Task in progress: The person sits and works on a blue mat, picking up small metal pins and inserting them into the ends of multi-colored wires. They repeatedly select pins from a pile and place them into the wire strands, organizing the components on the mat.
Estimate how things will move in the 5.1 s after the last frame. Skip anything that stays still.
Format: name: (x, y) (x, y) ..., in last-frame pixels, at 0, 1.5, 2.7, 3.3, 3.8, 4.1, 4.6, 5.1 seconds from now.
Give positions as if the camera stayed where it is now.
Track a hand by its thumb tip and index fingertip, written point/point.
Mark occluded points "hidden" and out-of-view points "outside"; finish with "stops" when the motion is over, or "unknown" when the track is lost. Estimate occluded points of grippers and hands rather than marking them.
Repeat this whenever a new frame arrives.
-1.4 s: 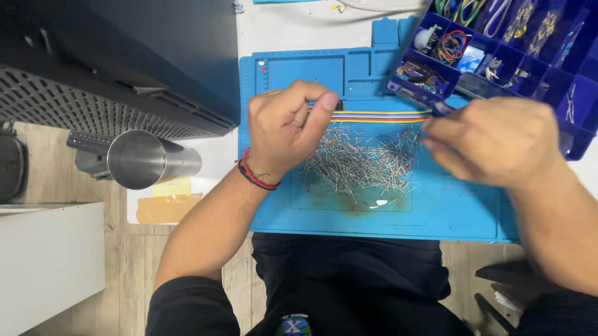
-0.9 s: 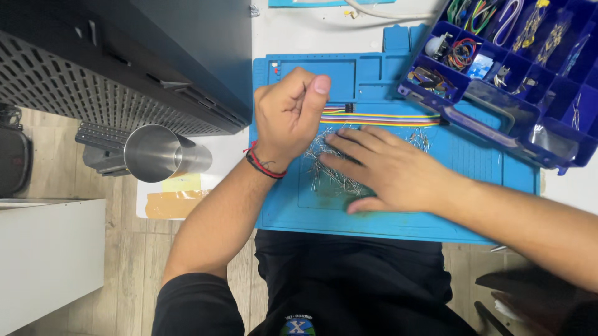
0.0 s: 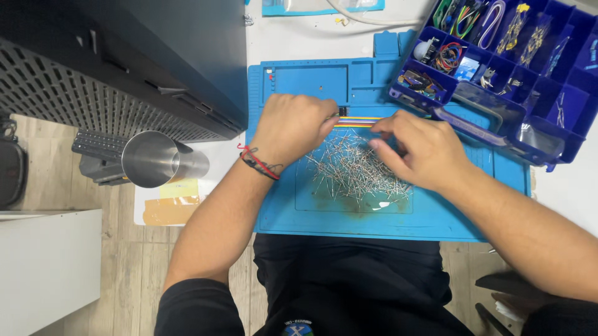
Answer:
small component with thin metal leads: hidden (374, 144) (382, 139) (383, 151) (387, 150) (376, 136) (389, 139) (393, 147)
left hand: (330, 119)/(330, 116) (366, 148)/(364, 147) (380, 141)/(384, 139) (381, 154)/(378, 152) (382, 151)/(378, 153) (373, 135)/(367, 139) (382, 141)/(381, 142) (388, 149)/(387, 151)
right hand: (376, 142)/(375, 131) (381, 146)/(382, 144) (386, 140)/(387, 135) (386, 144)/(386, 147) (394, 143)/(394, 148) (423, 128)/(427, 137) (393, 138)/(401, 137) (395, 143)/(402, 146)

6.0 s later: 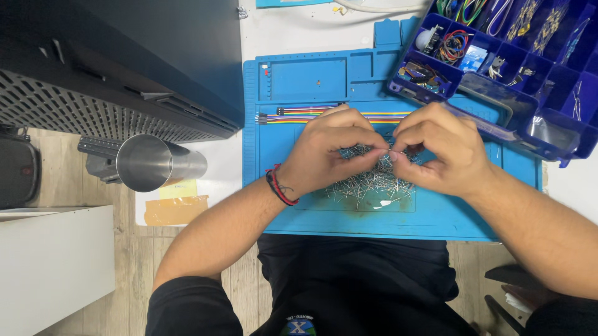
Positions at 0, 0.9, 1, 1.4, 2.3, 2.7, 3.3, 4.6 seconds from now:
right hand: (388, 148)/(399, 149) (391, 150)/(399, 148) (392, 150)/(401, 147) (390, 150)/(401, 150) (385, 153)/(394, 133) (389, 143)/(394, 140) (387, 151)/(392, 149) (390, 142)/(401, 147)

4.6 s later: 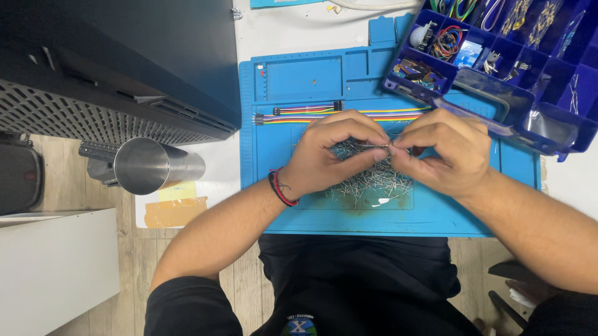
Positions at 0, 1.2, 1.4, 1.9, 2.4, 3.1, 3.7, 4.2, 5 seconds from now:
left hand: (388, 153)/(388, 145) (378, 154)/(382, 154) (378, 153)/(381, 154) (379, 150)/(384, 138) (377, 145)/(381, 139) (378, 145)/(380, 144) (381, 146)/(382, 144) (382, 148)/(383, 147) (376, 143)/(383, 142)
right hand: (385, 140)/(397, 144) (385, 149)/(391, 145) (386, 149)/(391, 145) (388, 145)/(388, 142) (384, 143)/(390, 137) (385, 143)/(383, 136) (392, 135)/(388, 129) (393, 136)/(390, 137) (384, 135)/(387, 133)

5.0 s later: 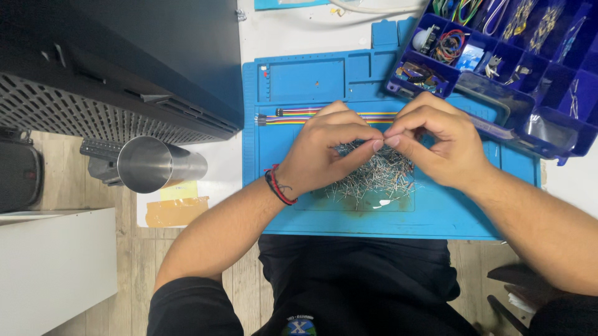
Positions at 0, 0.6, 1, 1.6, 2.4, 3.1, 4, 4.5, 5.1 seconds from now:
small component with thin metal leads: hidden hidden hidden hidden hidden hidden (364, 129) (380, 132) (384, 139)
left hand: (378, 145)/(386, 143) (379, 144)/(383, 145) (382, 140)/(385, 136) (380, 141)/(384, 136) (372, 128)/(377, 137) (336, 132)/(369, 125) (357, 128)/(358, 128) (372, 135)/(372, 133) (380, 140)/(382, 140)
right hand: (386, 137)/(389, 135) (393, 134)/(390, 135) (392, 142)/(399, 104) (376, 152)/(382, 111) (533, 17)/(587, 25) (449, 99)/(498, 132) (394, 144)/(393, 123) (388, 134)/(389, 130) (389, 136)/(390, 136)

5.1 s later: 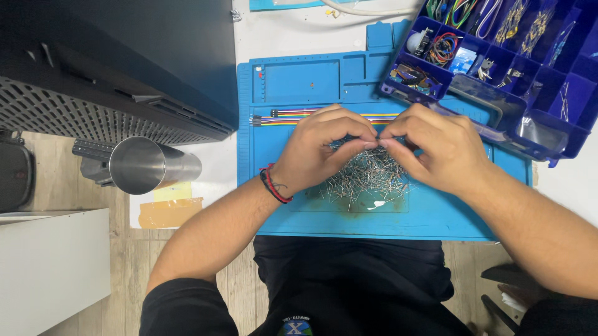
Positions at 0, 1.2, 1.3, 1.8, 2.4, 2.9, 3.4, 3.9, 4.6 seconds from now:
small component with thin metal leads: hidden hidden hidden hidden hidden (359, 129) (376, 137) stops
left hand: (375, 142)/(377, 142) (363, 126)/(358, 124) (363, 126)/(358, 125) (346, 118)/(354, 117) (358, 134)/(364, 121) (355, 127)/(353, 129) (370, 137)/(368, 137) (371, 136)/(375, 135) (370, 135)/(372, 132)
right hand: (383, 138)/(384, 138) outside outside (520, 51)/(515, 60) (459, 85)/(456, 92) (427, 108)/(428, 109) (383, 138)/(384, 135) (387, 135)/(386, 136) (391, 131)/(391, 135)

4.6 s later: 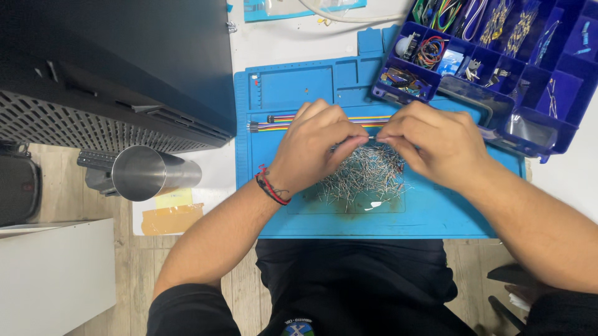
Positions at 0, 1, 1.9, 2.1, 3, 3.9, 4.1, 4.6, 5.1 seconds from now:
left hand: (363, 138)/(365, 134) (364, 137)/(359, 134) (327, 141)/(353, 129) (324, 123)/(348, 123) (389, 276)/(368, 230) outside/(377, 302) (287, 314)/(378, 261) outside/(383, 312) outside/(304, 305)
right hand: (383, 133)/(383, 137) (573, 16)/outside (375, 165)/(366, 142) (375, 164)/(366, 137) (387, 235)/(364, 181) (396, 284)/(369, 263) outside outside/(305, 328) (371, 300)/(373, 299)

